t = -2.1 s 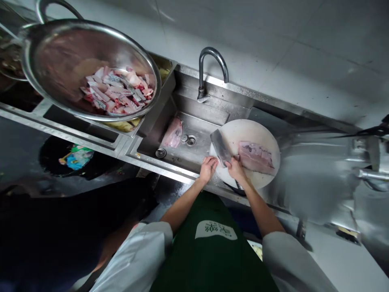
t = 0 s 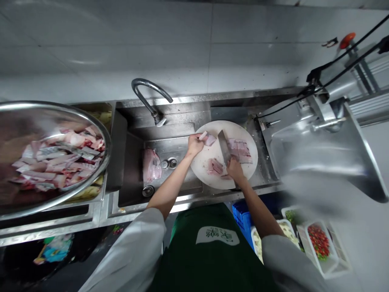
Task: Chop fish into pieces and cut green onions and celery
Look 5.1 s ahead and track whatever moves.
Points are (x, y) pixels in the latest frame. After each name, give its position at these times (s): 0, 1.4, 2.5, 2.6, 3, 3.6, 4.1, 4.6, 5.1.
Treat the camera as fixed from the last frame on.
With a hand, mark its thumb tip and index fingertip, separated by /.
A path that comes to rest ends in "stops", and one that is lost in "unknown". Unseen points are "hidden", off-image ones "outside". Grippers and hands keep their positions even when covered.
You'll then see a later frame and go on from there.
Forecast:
steel cleaver: (225, 149) (218, 132) (208, 123) (199, 142) (204, 136) (202, 147) (205, 131) (237, 139) (286, 185)
pink fish strip: (208, 139) (204, 157) (198, 156) (197, 156) (196, 157) (196, 160) (203, 157) (212, 160) hidden
left hand: (176, 136)/(177, 138) (171, 163)/(168, 170) (167, 163)/(164, 166) (168, 163)/(165, 166) (162, 163)/(161, 167) (171, 166)/(170, 163) (157, 164)/(160, 164) (183, 161)/(186, 160) (202, 147)/(200, 143)
right hand: (201, 161)/(201, 160) (194, 152)/(195, 150) (184, 157)/(186, 156) (180, 162)/(181, 161) (185, 161)/(187, 156) (182, 164)/(184, 163) (182, 162)/(184, 159) (207, 157)/(208, 156) (248, 193)/(244, 197)

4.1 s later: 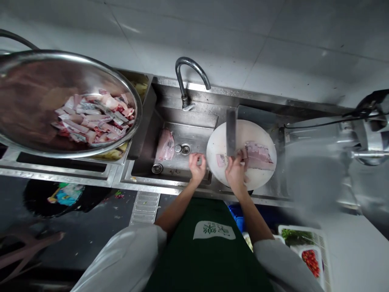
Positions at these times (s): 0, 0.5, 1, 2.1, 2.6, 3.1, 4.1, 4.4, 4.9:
steel cleaver: (231, 135) (261, 151) (302, 212) (225, 142) (218, 155) (236, 166) (238, 139) (238, 129) (230, 149)
pink fish strip: (221, 161) (230, 165) hidden hidden hidden hidden hidden hidden hidden
pink fish strip: hidden hidden (254, 170) (221, 145) (191, 147) (219, 167) (213, 161) (215, 160) (218, 162)
left hand: (174, 154)/(176, 155) (198, 159)/(201, 158) (220, 150)/(219, 146) (182, 134)/(180, 137) (154, 135)/(151, 139) (183, 159)/(180, 162) (180, 162)/(178, 164) (181, 161)/(179, 164) (187, 163)/(183, 167)
right hand: (199, 159)/(200, 157) (224, 161)/(224, 160) (258, 208)/(251, 211) (196, 153)/(195, 149) (194, 164)/(195, 162) (210, 172)/(212, 167) unknown

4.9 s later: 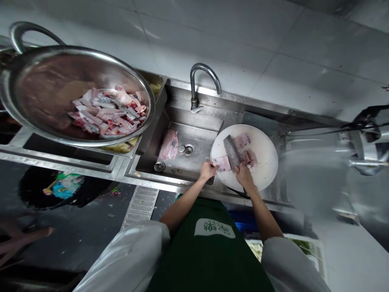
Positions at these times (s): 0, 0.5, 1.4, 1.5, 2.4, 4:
steel cleaver: (232, 153) (233, 154) (235, 154) (244, 145) (238, 188) (237, 149)
pink fish strip: (221, 164) (219, 164) (227, 170) (227, 170) (227, 170) hidden
pink fish strip: (243, 141) (243, 141) (243, 141) (243, 141) hidden (224, 163)
left hand: (189, 165)/(185, 167) (189, 163)/(184, 167) (184, 164)/(184, 168) (179, 162)/(180, 166) unknown

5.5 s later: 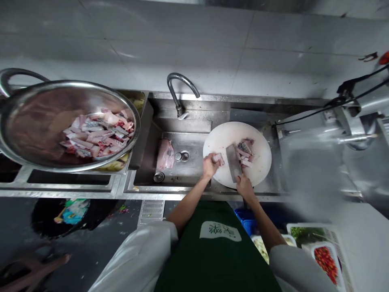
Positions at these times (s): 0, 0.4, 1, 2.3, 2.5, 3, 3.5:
steel cleaver: (234, 163) (245, 126) (223, 162) (266, 148) (274, 170) (242, 171) (242, 170)
pile of chopped fish pieces: (245, 152) (243, 153) (240, 154) (238, 159) (241, 158) (238, 154) (241, 153)
left hand: (188, 159)/(184, 155) (165, 159)/(167, 159) (187, 163)/(189, 163) (205, 174)/(197, 157) (210, 163)/(204, 148) (215, 165)/(210, 152) (217, 166)/(213, 151)
right hand: (207, 178)/(207, 177) (202, 159)/(204, 156) (199, 179)/(199, 179) (233, 159)/(231, 161) (240, 175)/(245, 180) (207, 172)/(207, 174) (206, 175)/(209, 177)

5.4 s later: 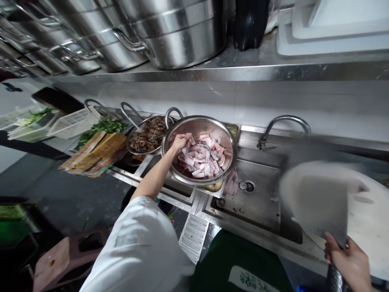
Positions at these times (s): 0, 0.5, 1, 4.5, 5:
steel cleaver: hidden (374, 244) hidden (338, 219) (340, 222)
left hand: (162, 132)/(160, 139) (168, 141)/(166, 141) (287, 186)/(287, 179) (174, 148)/(170, 142) (175, 148)/(174, 143)

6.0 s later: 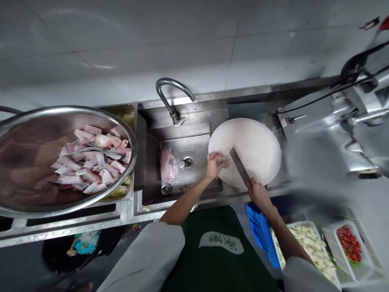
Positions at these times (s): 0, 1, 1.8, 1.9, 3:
steel cleaver: (240, 167) (218, 150) (218, 149) (219, 150) (214, 136)
small pink fish chunk: (223, 161) (216, 153) (217, 153) (218, 153) (217, 147)
left hand: (195, 158)/(193, 156) (175, 152)/(175, 151) (189, 150)/(190, 150) (189, 150)/(190, 150) (190, 146)/(191, 147)
right hand: (218, 181)/(219, 182) (199, 163)/(197, 162) (201, 167)/(200, 161) (203, 169)/(201, 162) (196, 150)/(194, 149)

